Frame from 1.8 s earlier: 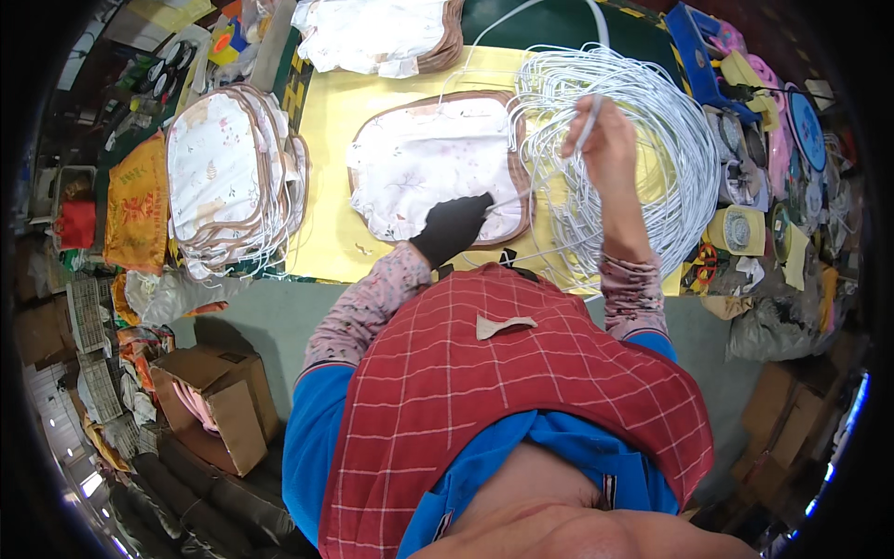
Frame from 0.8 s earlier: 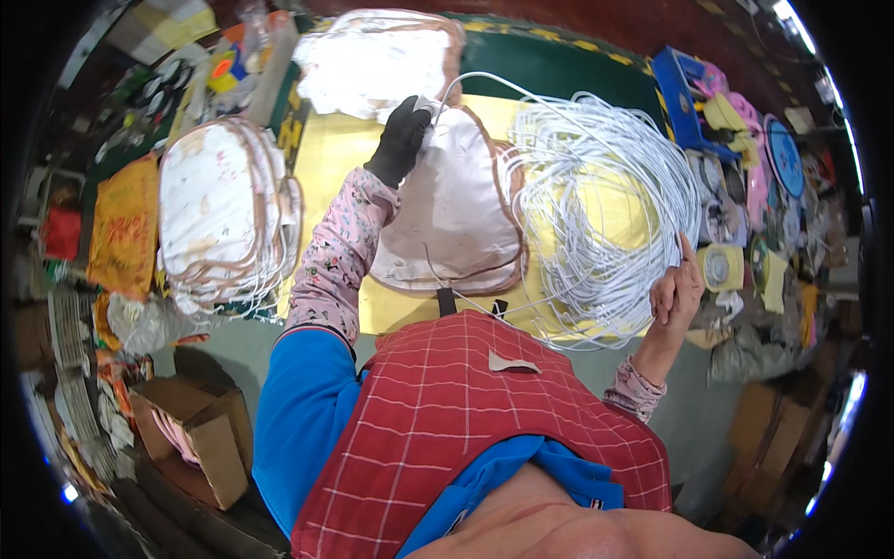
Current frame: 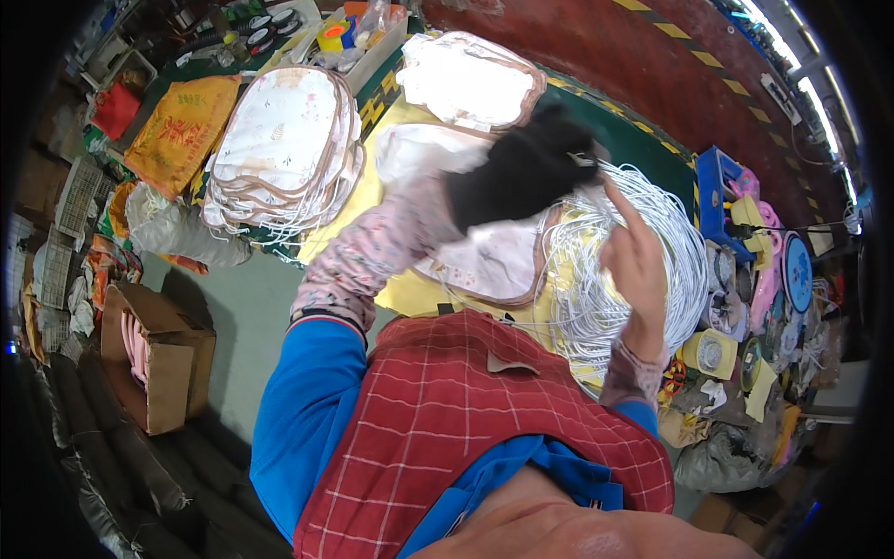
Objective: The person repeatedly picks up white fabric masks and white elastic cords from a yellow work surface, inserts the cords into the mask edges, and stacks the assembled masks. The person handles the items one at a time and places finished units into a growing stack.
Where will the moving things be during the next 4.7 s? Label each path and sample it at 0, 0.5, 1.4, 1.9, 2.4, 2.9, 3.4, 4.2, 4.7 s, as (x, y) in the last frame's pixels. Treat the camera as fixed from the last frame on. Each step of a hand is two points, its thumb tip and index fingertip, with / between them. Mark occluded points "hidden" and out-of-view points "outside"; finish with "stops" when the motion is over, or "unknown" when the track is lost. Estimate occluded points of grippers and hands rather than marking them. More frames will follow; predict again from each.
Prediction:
white printed fabric cover with brown trim: (444, 170) (522, 175) (511, 150) (251, 26) (423, 121) (444, 129) (259, 40) (287, 123) (287, 123)
white printed fabric cover with brown trim: (489, 254) (489, 254) (489, 254) (489, 254) (489, 254) (489, 254) (489, 254) (489, 254) (492, 225)
white cord: (608, 175) hidden hidden outside (562, 185) (368, 267) hidden hidden hidden
white cord: hidden hidden hidden hidden hidden hidden (613, 307) (626, 244) (648, 236)
left hand: (571, 164)/(580, 158) (528, 143)/(536, 114) (389, 130)/(399, 111) (235, 127)/(227, 115) (284, 184)/(290, 154) (325, 176)/(324, 164) (237, 129)/(225, 118) (491, 316)/(498, 310) (521, 196)/(530, 190)
right hand: (627, 239)/(616, 202) (648, 224)/(634, 231) (654, 160)/(624, 187) (609, 211)/(582, 207) (575, 114)/(595, 76) (545, 203)/(538, 195) (616, 291)/(612, 290) (647, 211)/(626, 197) (653, 257)/(651, 241)

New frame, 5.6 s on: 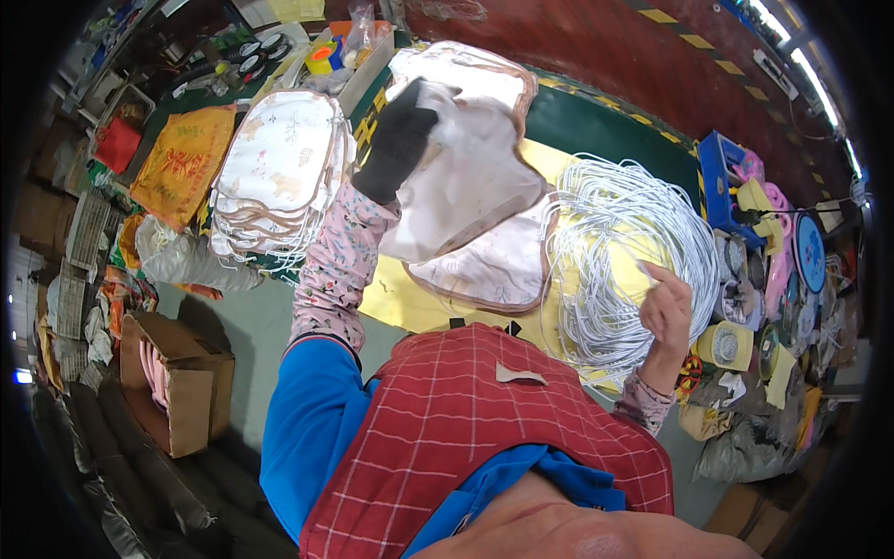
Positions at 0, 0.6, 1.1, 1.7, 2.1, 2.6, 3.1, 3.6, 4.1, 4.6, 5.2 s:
white printed fabric cover with brown trim: (461, 182) (406, 177) (518, 191) (492, 190) (373, 104) (278, 148) stops
white printed fabric cover with brown trim: (489, 268) (489, 268) (489, 268) (489, 268) (489, 268) (489, 268) (489, 268) (489, 241) (502, 197) (416, 181) (505, 204)
white cord: (636, 259) (547, 340) (544, 335) hidden hidden hidden hidden hidden hidden hidden hidden
white cord: hidden hidden hidden hidden hidden (673, 324) (697, 243) (671, 250) (679, 252) (623, 259) hidden
left hand: (447, 121)/(453, 112) (515, 162)/(516, 136) (477, 135)/(475, 114) (381, 183)/(394, 172) (286, 170)/(283, 166) (402, 225)/(405, 203) (513, 331)/(522, 330) (527, 195)/(528, 194) (468, 135)/(474, 124) (596, 222)/(603, 203) (458, 139)/(460, 121)
right hand: (655, 285)/(640, 261) (601, 245)/(587, 209) (627, 247)/(618, 216) (582, 168)/(570, 169) (619, 263)/(615, 256) (670, 319)/(668, 322) (702, 223)/(677, 196) (675, 277)/(674, 259) (694, 298)/(685, 274) (610, 243)/(600, 203) (631, 256)/(622, 230)

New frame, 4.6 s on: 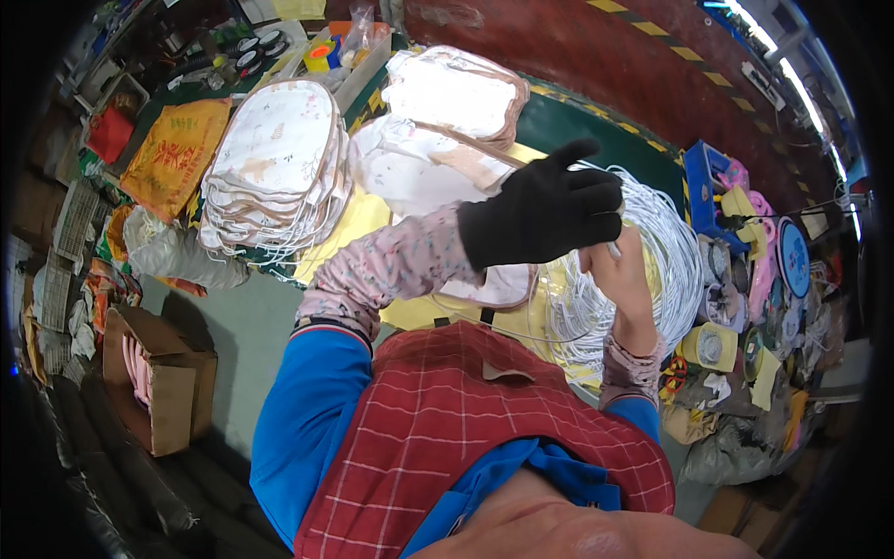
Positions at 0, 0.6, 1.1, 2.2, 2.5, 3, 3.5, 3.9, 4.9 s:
white printed fabric cover with brown trim: (426, 165) (511, 192) (505, 198) (254, 73) (266, 144) stops
white printed fabric cover with brown trim: (489, 284) (489, 284) (489, 284) (489, 284) (489, 284) (489, 284) (481, 237) (488, 214) (428, 162)
white cord: hidden hidden hidden (661, 332) (670, 330) (683, 253) (649, 226) (668, 251) hidden
left hand: (592, 214)/(599, 195) (465, 131)/(467, 115) (519, 169)/(516, 139) (247, 135)/(236, 123) (438, 236)/(443, 219) (528, 344)/(541, 341) (512, 200)/(516, 197) (492, 151)/(497, 146) (551, 185)/(560, 156)
right hand: (603, 236)/(594, 199) (622, 250)/(614, 226) (602, 241)/(592, 224) (655, 327)/(658, 330) (666, 327)/(668, 332) (684, 242)/(660, 224) (649, 250)/(653, 232) (682, 284)/(675, 264) (605, 239)/(595, 229)

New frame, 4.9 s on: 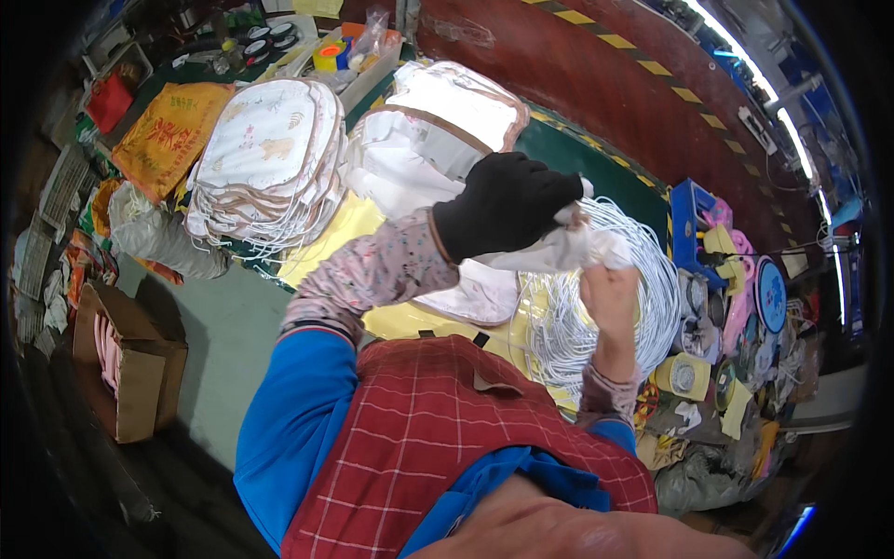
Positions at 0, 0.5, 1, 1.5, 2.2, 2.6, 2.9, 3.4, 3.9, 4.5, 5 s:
white printed fabric cover with brown trim: (433, 175) (522, 197) (521, 209) (370, 65) (263, 136) stops
white printed fabric cover with brown trim: (472, 296) (472, 296) (472, 296) (472, 296) (472, 296) (472, 296) (480, 239) (501, 215) (466, 205) (541, 236) (433, 182)
white cord: hidden hidden hidden hidden (659, 310) (684, 304) (628, 270) (646, 304) (638, 295) (492, 340) (509, 357)
left hand: (548, 208)/(560, 181) (483, 150)/(488, 127) (421, 189)/(424, 179) (318, 129)/(312, 111) (480, 315)/(494, 297) (486, 342)/(495, 341) (498, 227)/(503, 221) (500, 165)/(504, 164) (443, 142)/(449, 125) (472, 132)/(481, 122) (538, 214)/(537, 191)
right hand: (595, 263)/(585, 253) (611, 277)/(607, 265) (623, 220)/(607, 231) (599, 307)/(587, 303) (670, 319)/(656, 309) (687, 295)/(674, 274) (630, 289)/(628, 274) (651, 330)/(646, 310) (648, 336)/(640, 312) (622, 302)/(628, 261) (575, 283)/(570, 250)

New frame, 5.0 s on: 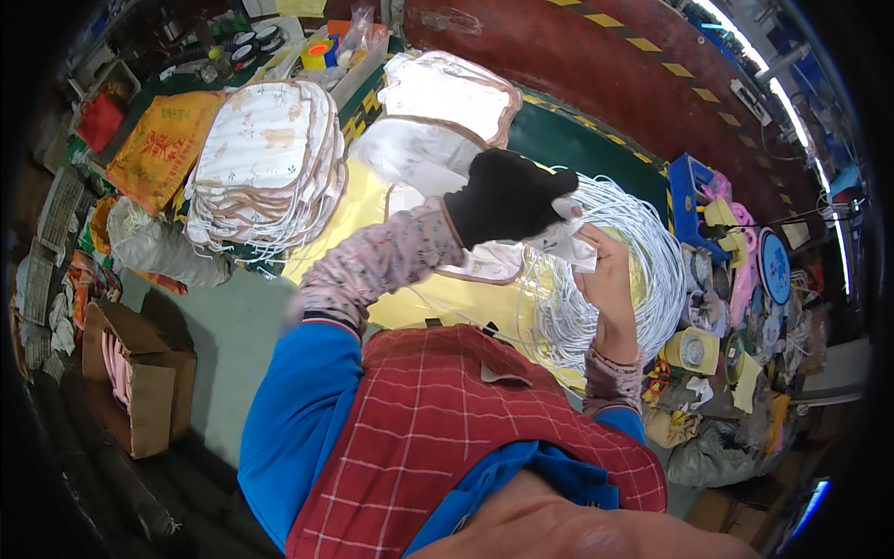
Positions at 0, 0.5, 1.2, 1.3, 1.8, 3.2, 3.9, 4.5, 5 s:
white printed fabric cover with brown trim: (440, 168) (550, 202) (454, 133) (370, 82) (264, 143) stops
white printed fabric cover with brown trim: (475, 254) (475, 254) (475, 254) (475, 254) (475, 254) (473, 218) (503, 196) (482, 185) (499, 182)
white cord: (524, 340) (489, 291) hidden hidden hidden hidden hidden hidden hidden
white cord: hidden hidden hidden hidden (658, 315) (650, 275) (648, 278) (657, 258) (596, 278)
left hand: (545, 195)/(541, 173) (462, 145)/(467, 109) (347, 153)/(343, 147) (292, 131)/(284, 127) (401, 210)/(406, 190) (493, 188)/(501, 177) (516, 149)/(517, 155) (459, 119)/(465, 107) (603, 228)/(610, 218)
right hand: (584, 262)/(578, 229) (621, 263)/(621, 235) (582, 263)/(571, 259) (618, 289)/(615, 284) (656, 313)/(655, 309) (653, 286)/(654, 273) (663, 315)/(656, 299) (666, 304)/(662, 282) (627, 260)/(610, 238)

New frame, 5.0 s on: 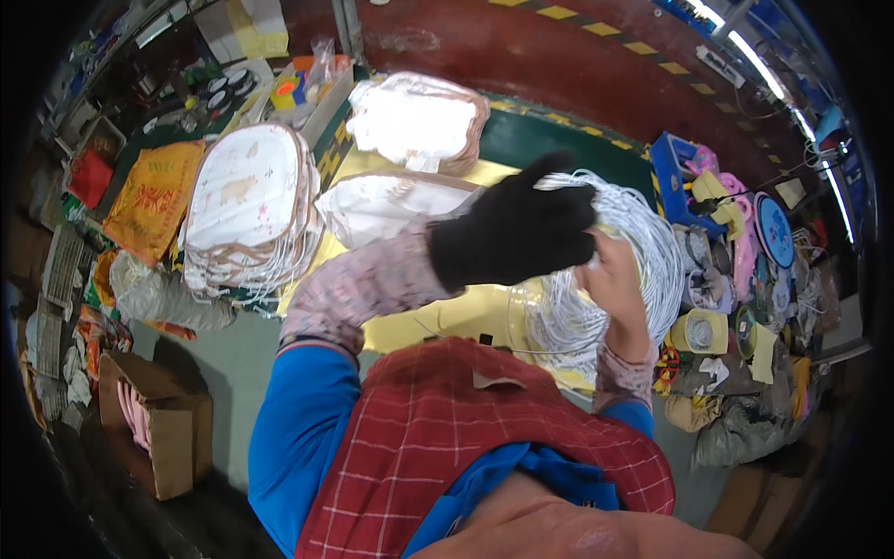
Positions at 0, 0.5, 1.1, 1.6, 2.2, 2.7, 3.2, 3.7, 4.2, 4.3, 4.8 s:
white printed fabric cover with brown trim: (398, 210) (480, 205) (291, 243) (253, 256) (100, 279) (180, 216) (210, 211) (188, 209) (151, 202) (136, 201) (82, 202)
white cord: (565, 279) (464, 321) (382, 326) (424, 342) hidden hidden hidden hidden hidden hidden hidden
stack of corded fabric covers: (249, 212) (249, 212) (249, 212) (249, 212) (249, 212) (249, 212) (254, 223) (238, 232) (206, 214) (189, 206) (114, 184)
left hand: (554, 229)/(560, 216) (433, 170)/(430, 146) (314, 231)/(307, 193) (221, 319)/(221, 308) (156, 322)/(144, 304) (236, 237)/(226, 220) (214, 234)/(219, 233) (206, 240)/(212, 236) (178, 227)/(184, 221) (168, 217)/(174, 210) (111, 203)/(116, 196)
right hand: (592, 256)/(572, 236) (589, 261)/(583, 242) (463, 279)/(457, 246) (445, 251)/(432, 265) (356, 329)/(349, 329) (359, 224)/(362, 230) unknown

